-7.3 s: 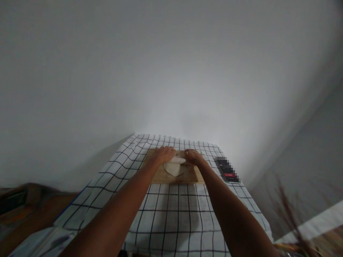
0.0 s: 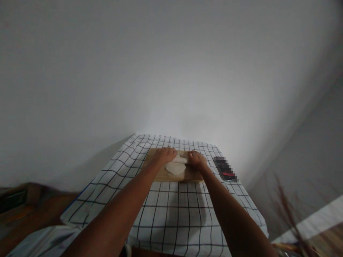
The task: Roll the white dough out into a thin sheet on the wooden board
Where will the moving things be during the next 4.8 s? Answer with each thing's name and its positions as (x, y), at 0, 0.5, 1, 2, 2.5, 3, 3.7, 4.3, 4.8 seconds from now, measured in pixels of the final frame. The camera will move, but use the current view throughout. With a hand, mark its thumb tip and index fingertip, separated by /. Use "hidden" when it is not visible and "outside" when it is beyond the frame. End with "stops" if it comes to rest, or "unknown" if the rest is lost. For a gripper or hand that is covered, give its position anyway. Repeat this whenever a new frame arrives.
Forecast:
left hand: (175, 153)/(173, 153) (174, 154)/(173, 153) (173, 157)/(172, 157) (175, 153)/(174, 153) (174, 156)/(173, 155) (172, 158)/(172, 158) (175, 154)/(173, 154) (172, 158)/(172, 158) (173, 165)/(175, 159)

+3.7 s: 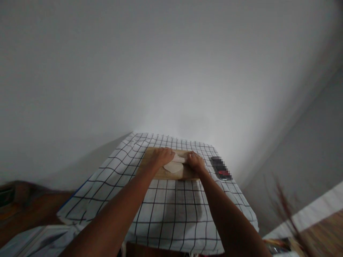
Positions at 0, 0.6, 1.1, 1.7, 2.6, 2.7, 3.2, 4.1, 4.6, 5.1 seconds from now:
wooden rolling pin: (179, 159) (178, 162) (177, 165) (174, 168) (195, 151) (196, 150) (195, 150) (197, 152) (192, 152) (169, 152)
flattened white dough: (173, 166) (173, 166) (173, 166) (173, 166) (173, 165) (173, 165) (170, 162) (167, 161) (168, 162) (169, 163)
left hand: (173, 153)/(170, 153) (170, 157)/(169, 157) (170, 164)/(172, 158) (164, 169)/(166, 162) (171, 164)/(172, 158) (173, 164)/(174, 159) (168, 157)/(167, 155) (171, 170)/(171, 161) (160, 159)/(163, 155) (159, 158)/(161, 157)
right hand: (190, 157)/(189, 156) (191, 159)/(189, 160) (188, 166)/(187, 165) (179, 171)/(186, 169) (202, 161)/(197, 169) (203, 161)/(197, 169) (202, 160)/(198, 170) (203, 161)/(200, 172) (200, 161)/(197, 172) (176, 150)/(181, 156)

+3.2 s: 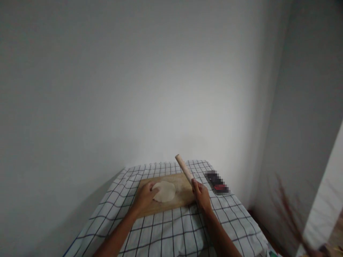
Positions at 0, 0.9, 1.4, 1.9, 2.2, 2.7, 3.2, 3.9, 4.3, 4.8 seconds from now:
wooden rolling pin: (186, 171) (188, 173) (184, 174) (163, 180) (164, 186) (167, 189) (167, 193) (167, 203) (180, 186) (186, 184)
left hand: (161, 186)/(161, 184) (167, 200)/(166, 189) (152, 192)/(156, 186) (153, 190)/(156, 188) (152, 188)/(155, 187) (154, 188)/(158, 187) (156, 187)/(160, 180) (157, 193)/(162, 183) (158, 198)/(163, 187) (164, 198)/(166, 193)
right hand: (194, 181)/(193, 192) (195, 181)/(196, 193) (192, 182)/(193, 194) (169, 176)/(176, 180) (171, 176)/(170, 176) (177, 179)/(175, 176) (179, 192)/(178, 187) (174, 214)/(170, 202) (185, 204)/(186, 196) (191, 201)/(189, 194)

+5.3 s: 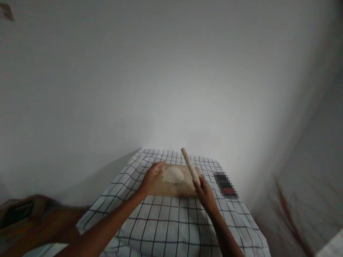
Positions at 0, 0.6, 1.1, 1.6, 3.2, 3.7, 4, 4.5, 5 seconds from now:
wooden rolling pin: (188, 176) (179, 175) (178, 178) (177, 180) (178, 176) (177, 173) (177, 174) (178, 177) (178, 179)
left hand: (164, 169)/(167, 163) (167, 169)/(169, 168) (166, 175)/(169, 173) (165, 178)/(169, 175) (169, 173)/(171, 170) (169, 164)/(169, 162) (170, 166)/(170, 165) (169, 172)/(170, 169) (169, 175)/(171, 172)

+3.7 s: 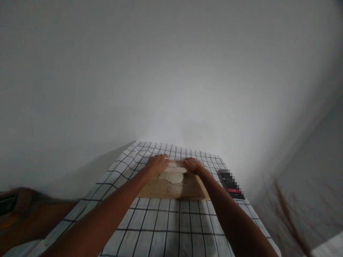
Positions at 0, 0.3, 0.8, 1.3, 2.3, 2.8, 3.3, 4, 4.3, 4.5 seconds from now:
wooden rolling pin: (176, 170) (177, 171) (178, 175) (178, 177) (178, 175) (175, 179) (174, 175) (173, 181) (174, 174) (174, 174)
left hand: (167, 160)/(168, 158) (168, 162)/(169, 160) (167, 169)/(169, 166) (168, 173)/(170, 169) (168, 168)/(170, 163) (166, 169)/(169, 166) (164, 168)/(165, 163) (163, 173)/(164, 170) (164, 164)/(162, 164) (164, 164)/(162, 163)

